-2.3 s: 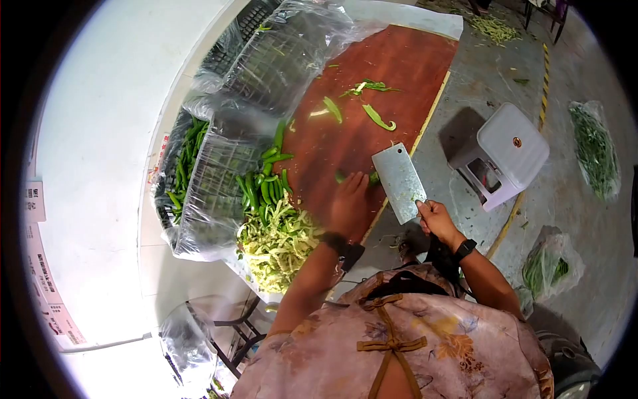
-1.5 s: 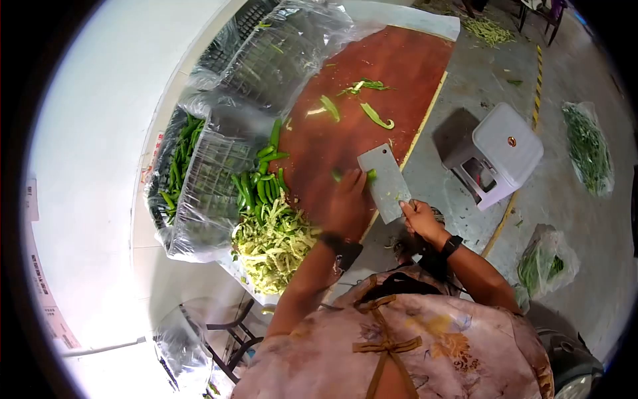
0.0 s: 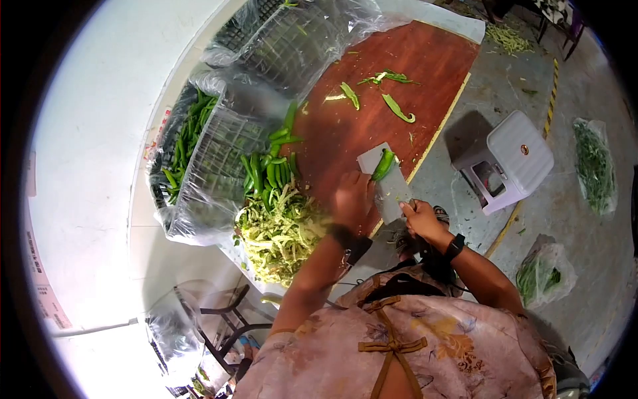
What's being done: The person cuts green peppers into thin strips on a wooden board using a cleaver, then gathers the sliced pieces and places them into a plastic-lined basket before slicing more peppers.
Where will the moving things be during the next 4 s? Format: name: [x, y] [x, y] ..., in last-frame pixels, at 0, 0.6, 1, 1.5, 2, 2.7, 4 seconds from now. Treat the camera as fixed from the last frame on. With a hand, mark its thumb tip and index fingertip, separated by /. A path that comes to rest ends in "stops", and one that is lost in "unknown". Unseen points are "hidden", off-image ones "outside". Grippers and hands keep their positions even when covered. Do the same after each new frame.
steel cleaver: [389, 186] [383, 178] [374, 167] [390, 151] [415, 184] [412, 190] [410, 180]
green pepper: [383, 165] [378, 156] [363, 150] [323, 135] stops
long green pepper half: hidden [389, 154] [389, 154] [389, 154] [377, 160] [365, 163] [365, 171]
left hand: [372, 181]/[369, 178] [371, 175]/[370, 172] [362, 168]/[359, 165] [326, 155]/[322, 149] [378, 184]/[370, 173] [378, 189]/[373, 175] [370, 175]/[363, 148]
right hand: [400, 201]/[405, 210] [391, 195]/[398, 204] [386, 181]/[392, 190] [410, 177]/[414, 184] [438, 227]/[432, 206] [430, 234]/[422, 213] [432, 222]/[421, 205]

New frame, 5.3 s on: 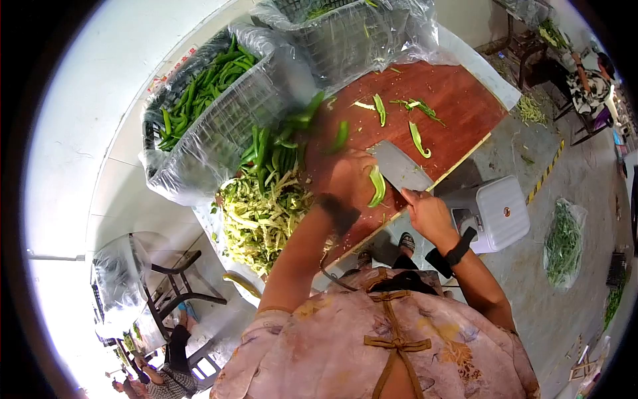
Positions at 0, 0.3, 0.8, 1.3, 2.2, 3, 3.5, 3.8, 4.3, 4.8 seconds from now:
steel cleaver: [401, 170] [423, 178] [430, 192] [436, 197] [421, 200] [420, 206] [418, 200] [415, 197] [409, 193] [413, 203]
green pepper: [340, 137] [340, 137] [340, 137] [345, 126] [369, 169] [381, 180] stops
left hand: [370, 175]/[378, 160] [367, 151]/[371, 139] [371, 183]/[365, 173] [366, 143]/[365, 123] [362, 181]/[361, 166] [376, 180]/[378, 172] [374, 185]/[379, 165] [371, 183]/[377, 161] [372, 179]/[377, 162] [369, 181]/[377, 168]
right hand: [410, 205]/[403, 188] [436, 218]/[431, 200] [442, 231]/[439, 214] [449, 239]/[445, 223] [441, 240]/[434, 227] [440, 246]/[432, 231] [434, 239]/[428, 226] [423, 248]/[425, 222] [420, 232]/[414, 218] [426, 244]/[420, 227]

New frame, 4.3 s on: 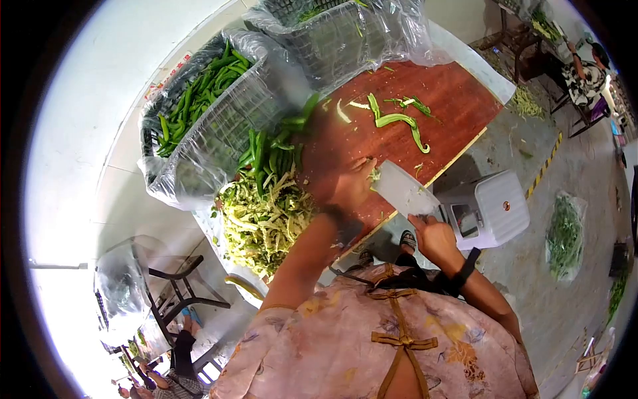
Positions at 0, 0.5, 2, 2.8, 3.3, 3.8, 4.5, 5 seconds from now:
steel cleaver: [406, 191] [410, 200] [393, 184] [404, 181] [405, 178] [409, 179] [423, 191] [419, 183]
green pepper: [374, 176] [374, 181] [371, 167] [376, 166] [365, 166] [370, 165] [388, 164] [381, 163]
left hand: [369, 178]/[373, 161] [366, 180]/[373, 167] [355, 177]/[359, 167] [366, 158]/[363, 160] [360, 155]/[358, 156] [362, 147]/[363, 146] [381, 196]/[386, 185] [384, 193]/[390, 181]
right hand: [418, 229]/[412, 215] [424, 241]/[418, 224] [409, 221]/[397, 205] [430, 212]/[415, 200] [435, 207]/[419, 199] [437, 211]/[423, 201] [438, 229]/[433, 214] [431, 222]/[424, 207]

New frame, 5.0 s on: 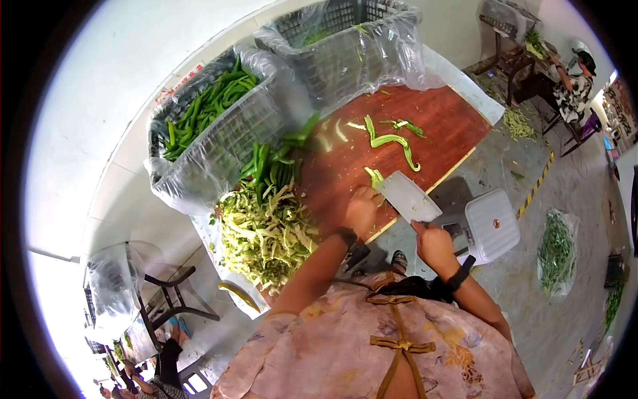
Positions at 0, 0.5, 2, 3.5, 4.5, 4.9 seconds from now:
steel cleaver: [410, 198] [406, 200] [416, 192] [427, 193] [428, 191] [411, 198]
green pepper: [375, 179] [375, 178] [399, 126] stops
green pepper: hidden hidden hidden hidden [310, 125] [370, 185]
left hand: [377, 207]/[383, 196] [375, 208]/[383, 196] [376, 197]/[375, 194] [358, 147]/[355, 139] [311, 139]/[312, 132] [358, 192]/[361, 179]
right hand: [420, 234]/[414, 220] [420, 236]/[415, 223] [430, 224]/[424, 210] [451, 228]/[444, 214] [450, 221]/[449, 206] [428, 221]/[424, 228]

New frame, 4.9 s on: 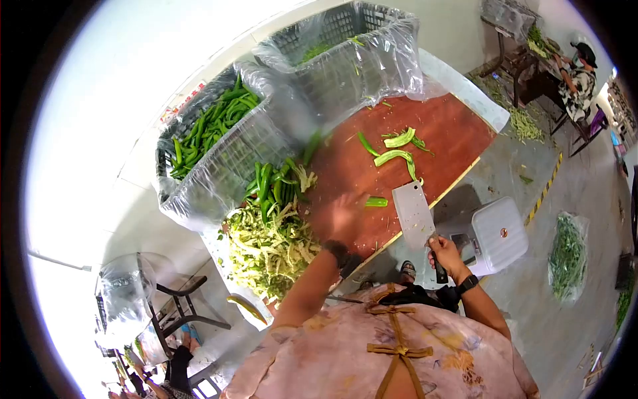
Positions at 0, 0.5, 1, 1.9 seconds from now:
steel cleaver: [414, 213] [405, 224] [401, 217] [391, 224]
left hand: [359, 209]/[363, 195] [381, 225]/[382, 202] [378, 224]/[381, 200] [369, 222]/[364, 199]
right hand: [430, 237]/[427, 243] [416, 247]/[415, 255] [406, 240]/[407, 249] [397, 246]/[398, 254]

